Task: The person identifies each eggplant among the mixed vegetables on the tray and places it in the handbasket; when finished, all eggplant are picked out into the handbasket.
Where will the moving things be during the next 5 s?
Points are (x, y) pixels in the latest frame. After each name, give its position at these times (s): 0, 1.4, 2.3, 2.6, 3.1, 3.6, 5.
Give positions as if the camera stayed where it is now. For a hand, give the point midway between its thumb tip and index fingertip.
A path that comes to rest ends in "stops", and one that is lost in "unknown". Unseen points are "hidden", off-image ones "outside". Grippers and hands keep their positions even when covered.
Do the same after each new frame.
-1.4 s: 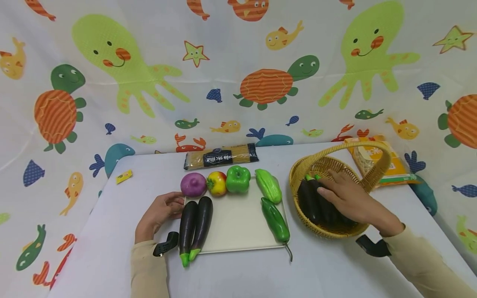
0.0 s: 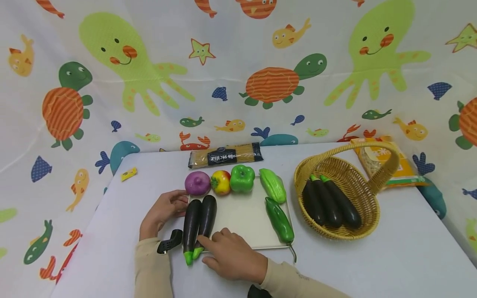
dark purple eggplant with green stem: (206, 223) (215, 220) (222, 217) (224, 218) (227, 214) (229, 216) (341, 197)
right hand: (195, 252) (208, 249) (231, 241) (236, 232) (237, 223) (236, 219) (336, 163)

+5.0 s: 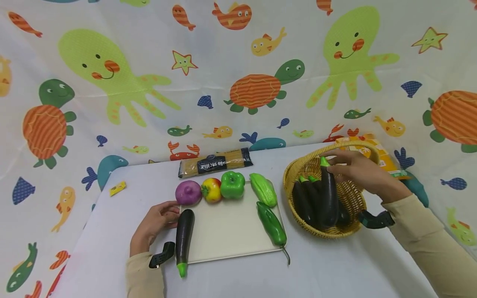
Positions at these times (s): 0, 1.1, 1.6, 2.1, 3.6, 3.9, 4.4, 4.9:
dark purple eggplant with green stem: (329, 195) (318, 199) (314, 203) stops
right hand: (322, 163) (304, 171) (300, 174) (300, 174) (299, 175) (302, 171) (314, 191) (240, 227)

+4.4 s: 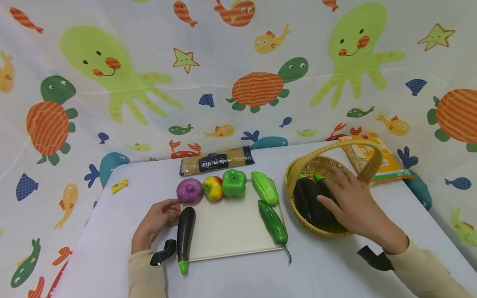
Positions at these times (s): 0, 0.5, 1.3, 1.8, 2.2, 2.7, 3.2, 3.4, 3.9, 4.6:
dark purple eggplant with green stem: (185, 237) (185, 237) (185, 237) (185, 236) (192, 230) (209, 220) (210, 222) (211, 227) stops
right hand: (316, 191) (242, 227) (175, 269) (172, 277) (186, 260) (217, 234) (221, 226) (223, 224) (221, 218) (221, 219)

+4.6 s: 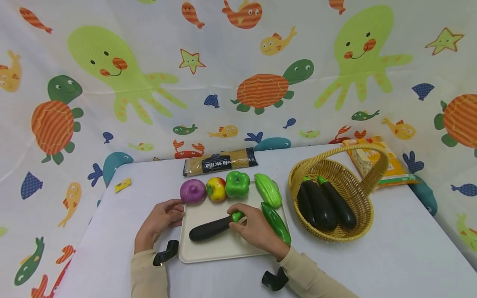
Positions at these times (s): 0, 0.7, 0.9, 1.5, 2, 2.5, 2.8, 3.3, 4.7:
dark purple eggplant with green stem: (214, 228) (215, 226) (219, 224) (273, 250) (333, 200) (340, 198) (340, 203) (338, 205) (338, 206)
right hand: (224, 220) (224, 212) (227, 207) (271, 206) (327, 165) (324, 166) (319, 172) (316, 176) (319, 178)

